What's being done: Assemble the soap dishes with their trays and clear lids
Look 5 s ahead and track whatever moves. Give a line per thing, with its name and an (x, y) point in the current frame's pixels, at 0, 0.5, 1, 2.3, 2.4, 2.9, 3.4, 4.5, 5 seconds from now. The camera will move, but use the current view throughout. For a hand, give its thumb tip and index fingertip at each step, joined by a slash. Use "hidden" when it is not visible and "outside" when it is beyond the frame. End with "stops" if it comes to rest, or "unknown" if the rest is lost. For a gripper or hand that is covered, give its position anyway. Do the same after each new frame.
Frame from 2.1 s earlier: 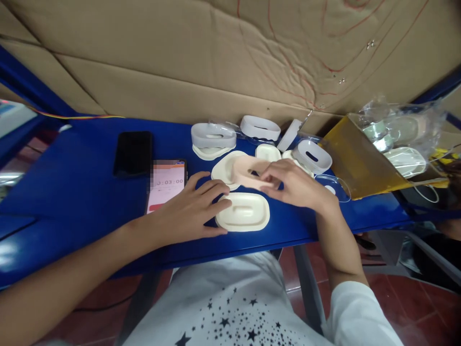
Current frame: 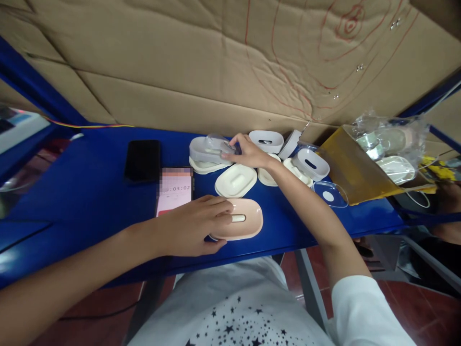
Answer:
pink soap dish: (240, 218) (233, 217) (231, 216) (234, 215) (234, 215) (234, 215) (236, 210) (226, 201) (226, 201)
cream soap tray: (238, 218) (233, 214) (227, 214) (233, 211) (233, 211) (233, 211) (233, 211) (233, 211) hidden
clear lid with sticker: (221, 146) (250, 204) (232, 215) (235, 213) (235, 213) (235, 213) (235, 208) (228, 199) (228, 199)
cream soap tray: (267, 175) (267, 175) (267, 175) (267, 175) (267, 175) (267, 175) (282, 192) (270, 233) (276, 230)
clear lid with sticker: (330, 194) (330, 194) (330, 194) (330, 194) (330, 194) (330, 194) (330, 194) (307, 209) (306, 215)
cream soap tray: (236, 181) (236, 181) (236, 181) (236, 181) (236, 181) (233, 177) (236, 171) stops
cream soap tray: (204, 167) (204, 167) (204, 167) (215, 166) (217, 166) (209, 155) stops
left hand: (225, 237)/(239, 224) (221, 239)/(223, 215) (217, 238)/(236, 203) (208, 169)/(205, 173) (209, 166)/(206, 169) (221, 176)/(219, 168) (230, 225)/(237, 204) (243, 250)/(245, 259) (242, 241)/(243, 249)
right hand: (221, 158)/(229, 147) (253, 226)/(250, 194) (239, 242)/(233, 209) (256, 211)/(238, 195) (256, 195)/(238, 192) (253, 176)/(241, 171) (287, 213)/(278, 206) (309, 193)/(298, 190) (299, 236)/(296, 205)

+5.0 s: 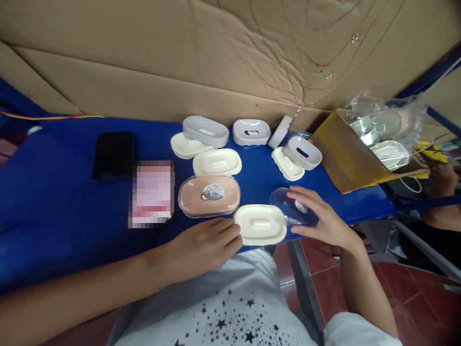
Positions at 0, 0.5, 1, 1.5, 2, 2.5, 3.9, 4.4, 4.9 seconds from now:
pink soap dish: (209, 196) (209, 196) (215, 195) (216, 195) (219, 197) stops
clear lid with sticker: (210, 193) (210, 193) (214, 192) (214, 192) (219, 194) stops
cream soap tray: (260, 224) (259, 216) (259, 218) (268, 213) (267, 214) (273, 208) (276, 206) (277, 204) (279, 205)
clear lid with sticker: (294, 207) (262, 214) (261, 216) (270, 211) (269, 212) (275, 207) (277, 204) (281, 202) (321, 197)
left hand: (227, 236)/(229, 244) (231, 226)/(235, 230) (209, 209)/(218, 192) (207, 208)/(215, 191) (211, 210)/(221, 192) (211, 209)/(222, 194) (211, 210)/(221, 194) (212, 211)/(222, 194) (210, 212)/(224, 197)
right hand: (288, 227)/(285, 196) (262, 236)/(253, 207) (260, 241)/(252, 210) (269, 235)/(264, 202) (268, 236)/(263, 203) (272, 230)/(269, 198) (277, 228)/(276, 196) (281, 224)/(281, 192) (319, 208)/(324, 188)

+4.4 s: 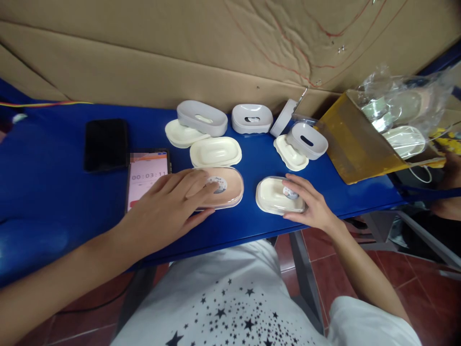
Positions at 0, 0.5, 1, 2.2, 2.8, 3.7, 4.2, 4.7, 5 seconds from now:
pink soap dish: (218, 188) (220, 190) (254, 172) (254, 172) (254, 172) (254, 172) (266, 181) (341, 172) (334, 170)
cream soap tray: hidden hidden hidden (251, 173) (251, 173) (251, 173) (266, 182) hidden hidden
clear lid with sticker: (218, 185) (219, 187) (256, 169) (256, 169) (256, 169) (256, 169) (267, 177) (341, 171) (338, 168)
cream soap tray: (279, 196) (281, 197) (281, 197) (246, 214) (239, 214) hidden hidden hidden hidden
clear lid with sticker: (282, 193) (325, 188) (324, 184) (326, 184) (242, 212) (228, 214) (244, 219) (321, 191) (316, 184)
grey soap dish: (308, 140) (308, 140) (310, 136) (252, 213) (241, 216) (226, 219) (243, 223) (320, 194) (313, 186)
cream soap tray: (215, 152) (215, 152) (215, 152) (215, 152) (215, 152) (215, 152) (215, 152) (215, 152) (245, 147)
left hand: (210, 203)/(220, 186) (208, 204)/(223, 188) (239, 226)/(259, 220) (231, 234)/(237, 227) (217, 232)/(232, 215) (214, 236)/(231, 213) (221, 235)/(234, 218) (302, 201)/(315, 182) (236, 171)/(240, 157)
right hand: (282, 216)/(283, 183) (322, 200)/(329, 178) (311, 152)/(308, 147) (309, 203)/(319, 176) (248, 241)/(240, 209) (235, 241)/(224, 212) (270, 200)/(269, 174) (323, 197)/(330, 176) (301, 189)/(304, 169)

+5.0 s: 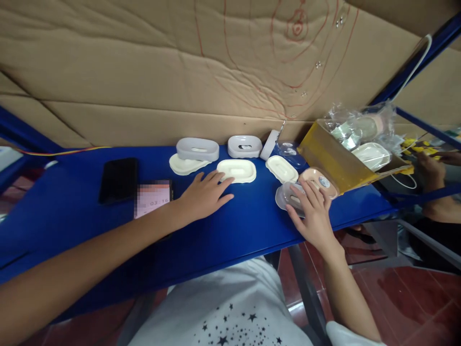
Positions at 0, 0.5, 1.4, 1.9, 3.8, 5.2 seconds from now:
clear lid with sticker: (293, 197) (270, 196) stops
grey soap dish: (291, 199) (269, 200) stops
cream soap tray: (236, 171) (226, 216) (221, 217) (226, 230) (226, 215) hidden
grey soap dish: (269, 145) (274, 145) (243, 187) (226, 209) (225, 215) (220, 220)
clear lid with sticker: (287, 150) (287, 150) (287, 150) (287, 150) hidden (221, 215)
left hand: (230, 192)/(233, 180) (202, 232)/(217, 234) (208, 223)/(215, 196) (210, 229)/(220, 217) (212, 234)/(218, 228) (209, 236)/(215, 220)
right hand: (289, 203)/(289, 185) (260, 149)/(266, 144) (241, 175)/(236, 161) (238, 231)/(224, 202) unknown

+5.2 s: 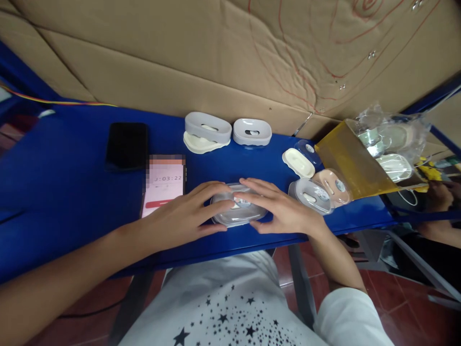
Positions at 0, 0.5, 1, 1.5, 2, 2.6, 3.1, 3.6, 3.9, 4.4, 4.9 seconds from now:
grey soap dish: (236, 208) (232, 208) (264, 168) (270, 167) stops
clear lid with sticker: (238, 203) (233, 203) (267, 164) (272, 162) stops
cream soap tray: (202, 144) (202, 144) (207, 144) (223, 188) (221, 198) (222, 183) (225, 185) (231, 199) (231, 199) (230, 195) (226, 192)
grey soap dish: (208, 127) (208, 127) (208, 127) (226, 157) (226, 180) (224, 181) (226, 183) (234, 198) (232, 198) (229, 195) (224, 192)
clear lid with sticker: (307, 151) (307, 151) (307, 151) (307, 151) (307, 151) hidden hidden (308, 138) (293, 132) (231, 190) (225, 187)
left hand: (224, 222)/(234, 207) (224, 225)/(229, 209) (208, 166)/(209, 150) (210, 199)/(209, 201) (209, 195)/(218, 191) (210, 198)/(210, 198) (213, 200)/(213, 200) (217, 215)/(223, 206) (219, 209)/(233, 187) (216, 203)/(229, 184) (214, 202)/(228, 180)
right hand: (253, 221)/(232, 196) (243, 224)/(226, 202) (257, 179)/(254, 151) (233, 178)/(227, 163) (232, 203)/(220, 195) (282, 159)/(269, 151) unknown

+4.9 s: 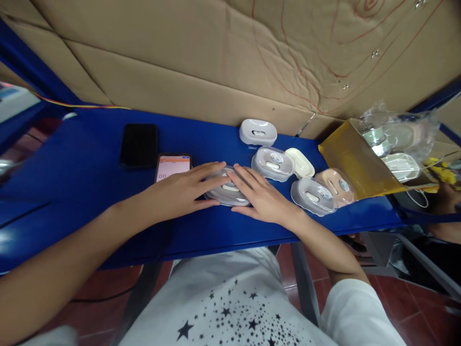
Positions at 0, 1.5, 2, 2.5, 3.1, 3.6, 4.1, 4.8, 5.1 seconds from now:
cream soap tray: (272, 165) (272, 165) (272, 165) (272, 165) (272, 165) (272, 165) (272, 165) (300, 151) (301, 152)
grey soap dish: (272, 165) (272, 165) (272, 165) (272, 165) (272, 165) (272, 165) (272, 165) (303, 150) (301, 152)
clear lid with sticker: (274, 161) (274, 161) (274, 161) (274, 161) (274, 161) (274, 161) (274, 161) (305, 147) (303, 148)
cream soap tray: (230, 188) (230, 185) (229, 183) (235, 182) hidden hidden (212, 139) stops
grey soap dish: (228, 189) (228, 188) (227, 185) (238, 183) (218, 139) (213, 138) stops
clear lid with sticker: (228, 184) (228, 183) (227, 180) (236, 177) (214, 134) (210, 133) stops
cream soap tray: (300, 163) (300, 163) (300, 163) (300, 162) (299, 158) (295, 152) (240, 189) stops
grey soap dish: (258, 133) (258, 133) (258, 133) (258, 133) (258, 133) (262, 131) (236, 157) (242, 187) (241, 189)
left hand: (219, 198)/(231, 177) (220, 196)/(226, 178) (219, 195)/(223, 179) (220, 195)/(226, 180) (227, 155)/(232, 138) (255, 136)/(257, 133) (224, 172)/(227, 169) (234, 203)/(237, 201) (229, 202)/(235, 203)
right hand: (231, 209)/(225, 173) (231, 205)/(223, 176) (230, 207)/(220, 177) (304, 162)/(305, 154) (300, 171)/(300, 158) (298, 177)/(295, 153) (257, 188)/(249, 176) (274, 163)/(264, 142) (254, 206)/(240, 170)

